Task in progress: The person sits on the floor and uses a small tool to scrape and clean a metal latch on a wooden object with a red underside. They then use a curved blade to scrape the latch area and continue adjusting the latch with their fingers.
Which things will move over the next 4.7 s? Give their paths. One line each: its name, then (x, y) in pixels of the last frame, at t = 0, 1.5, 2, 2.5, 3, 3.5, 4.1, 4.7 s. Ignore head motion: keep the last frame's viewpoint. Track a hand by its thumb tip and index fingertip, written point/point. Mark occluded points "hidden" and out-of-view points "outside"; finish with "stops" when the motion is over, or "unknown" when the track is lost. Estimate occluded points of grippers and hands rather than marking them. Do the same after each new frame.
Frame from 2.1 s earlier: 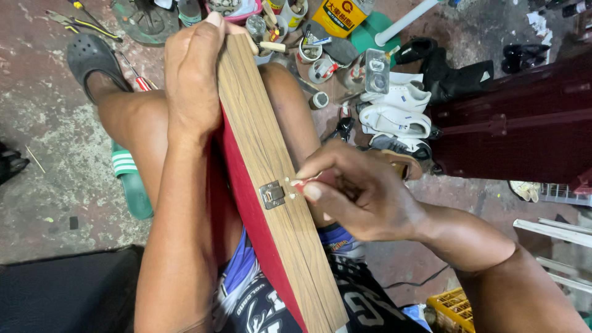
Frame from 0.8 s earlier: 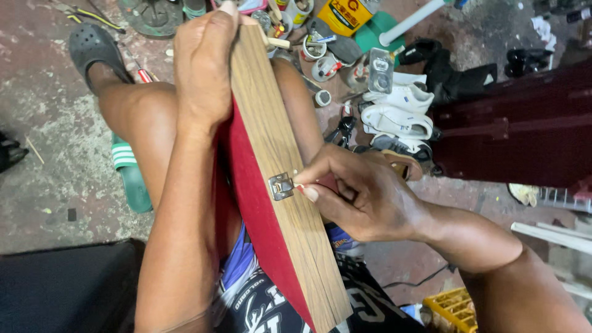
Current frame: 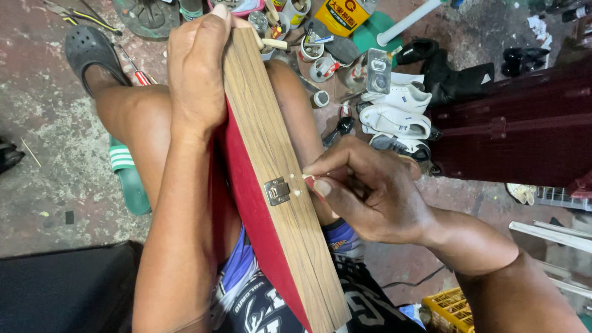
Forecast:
small red scraping piece: (311, 182) (317, 193) (314, 189) stops
right hand: (313, 183)/(313, 175) (303, 201)/(303, 191) (303, 197)/(302, 187) (302, 198)/(304, 189) (307, 202)/(305, 190) (306, 201)/(304, 191) (304, 199)/(303, 186) (304, 202)/(304, 192)

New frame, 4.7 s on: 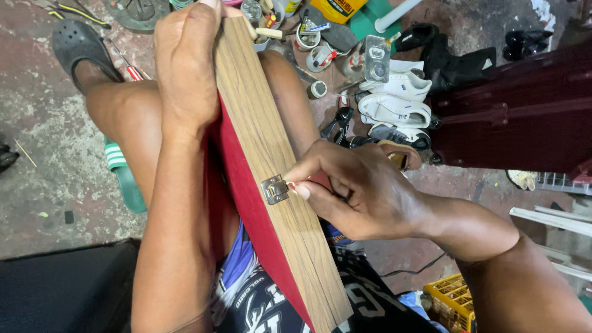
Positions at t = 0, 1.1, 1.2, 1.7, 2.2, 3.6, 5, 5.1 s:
wooden case with red felt and metal latch: (268, 172) (264, 173) (267, 173) (269, 171) (265, 172) (254, 188) (277, 182) (279, 182)
small red scraping piece: (311, 181) (315, 190) (314, 188) (315, 187) (302, 181) (310, 210) (314, 221) (313, 220)
left hand: outside/(244, 26) (199, 2)/(241, 31) (195, 6)/(240, 30) outside/(240, 23) outside/(239, 35) (179, 12)/(238, 50) (216, 4)/(259, 34) (225, 3)/(267, 33)
right hand: (303, 196)/(303, 185) (304, 201)/(304, 192) (302, 201)/(303, 193) (306, 196)/(306, 190) (306, 185)/(305, 173) (327, 232)/(290, 222) (316, 222)/(320, 207) (323, 218)/(320, 207)

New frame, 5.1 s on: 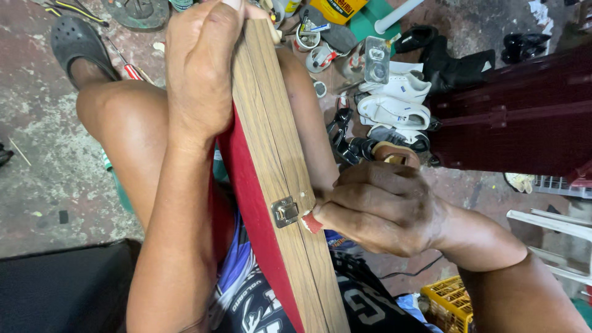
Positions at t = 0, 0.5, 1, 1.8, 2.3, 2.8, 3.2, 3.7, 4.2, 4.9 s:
wooden case with red felt and metal latch: (278, 183) (279, 184) (280, 182) (278, 182) (276, 184) (271, 186) (271, 185) (269, 186) stops
small red scraping piece: (313, 222) (316, 226) (316, 221) (313, 223) (311, 224) (304, 231) (311, 219) (304, 229) (310, 222) (320, 211)
left hand: (226, 1)/(268, 32) (224, 11)/(271, 30) (221, 12)/(265, 37) (221, 11)/(266, 39) (217, 17)/(261, 41) (215, 16)/(255, 44) (210, 15)/(253, 41) (209, 17)/(253, 48) (207, 12)/(254, 50) (193, 9)/(244, 44)
right hand: (322, 220)/(320, 208) (331, 221)/(324, 209) (327, 217)/(320, 209) (328, 217)/(315, 210) (319, 224)/(312, 212) (321, 228)/(310, 214) (325, 220)/(316, 204) (314, 228)/(306, 213) (319, 225)/(299, 231) (350, 220)/(343, 208)

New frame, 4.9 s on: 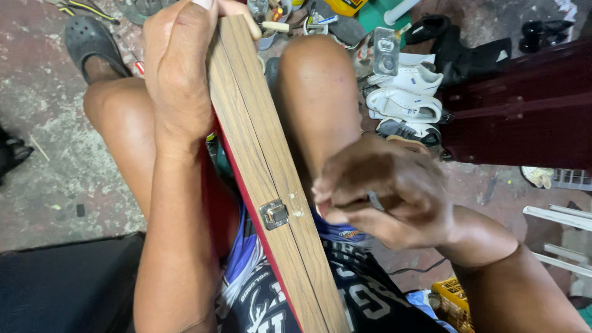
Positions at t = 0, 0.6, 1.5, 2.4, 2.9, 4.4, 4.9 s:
wooden case with red felt and metal latch: (270, 182) (289, 167) (290, 157) (278, 164) (282, 164) (276, 165) (277, 165)
small red scraping piece: (324, 206) (337, 178) (351, 148) (326, 162) (329, 164) (336, 156) (323, 167)
left hand: (196, 6)/(248, 40) outside/(258, 14) (236, 0)/(234, 42) (223, 5)/(221, 45) (225, 5)/(221, 44) (220, 4)/(217, 49) (220, 3)/(219, 49)
right hand: (353, 216)/(346, 204) (354, 202)/(327, 189) (348, 159)/(345, 143) (315, 171)/(322, 164) (316, 175)/(324, 164) (328, 162)/(329, 147) (316, 172)/(316, 168)

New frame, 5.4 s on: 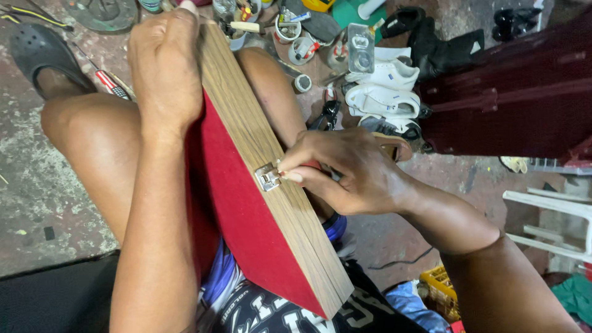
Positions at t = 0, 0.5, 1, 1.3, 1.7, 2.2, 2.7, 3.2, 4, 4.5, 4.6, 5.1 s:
small red scraping piece: (303, 167) (305, 172) (309, 173) (309, 173) (307, 173) (300, 179) (300, 181) (298, 178) (305, 176) (300, 170) (307, 167) (299, 172)
left hand: (183, 7)/(190, 53) (180, 13)/(185, 59) (182, 11)/(187, 50) (182, 11)/(187, 54) (177, 15)/(198, 45) (172, 17)/(196, 40) (167, 12)/(194, 34) (167, 13)/(182, 53) (172, 17)/(196, 41) (171, 16)/(181, 48) (170, 18)/(196, 43) (173, 14)/(193, 44)
right hand: (292, 174)/(291, 169) (291, 185)/(293, 179) (297, 182)/(295, 176) (294, 183)/(296, 177) (297, 184)/(296, 177) (290, 189)/(289, 181) (287, 192)/(286, 184) (280, 190)/(282, 181) (291, 186)/(289, 180) (286, 181)/(286, 174) (292, 176)/(291, 174) (285, 183)/(286, 175)

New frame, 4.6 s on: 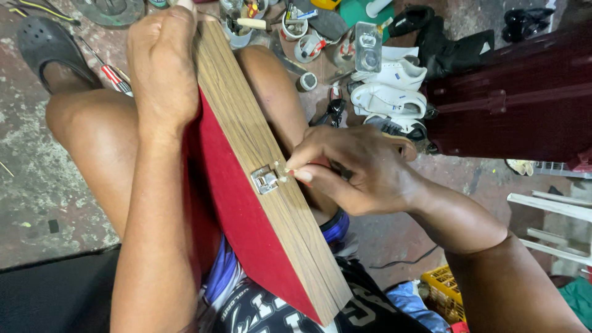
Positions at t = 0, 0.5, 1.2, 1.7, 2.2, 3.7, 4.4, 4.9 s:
wooden case with red felt and metal latch: (255, 174) (256, 173) (257, 174) (254, 178) (243, 182) (263, 176) stops
small red scraping piece: (314, 164) (306, 168) (310, 173) hidden hidden (287, 182) (288, 186) (282, 184)
left hand: (179, 11)/(204, 37) (182, 7)/(201, 39) (179, 9)/(196, 45) (177, 7)/(214, 32) (156, 12)/(208, 37) outside/(213, 33) (193, 6)/(219, 30) outside/(213, 36)
right hand: (298, 172)/(298, 170) (291, 179)/(292, 171) (292, 187)/(291, 179) (316, 193)/(284, 190) (310, 206)/(275, 212) (297, 191)/(297, 178) (297, 194)/(295, 181) (293, 196)/(291, 183)

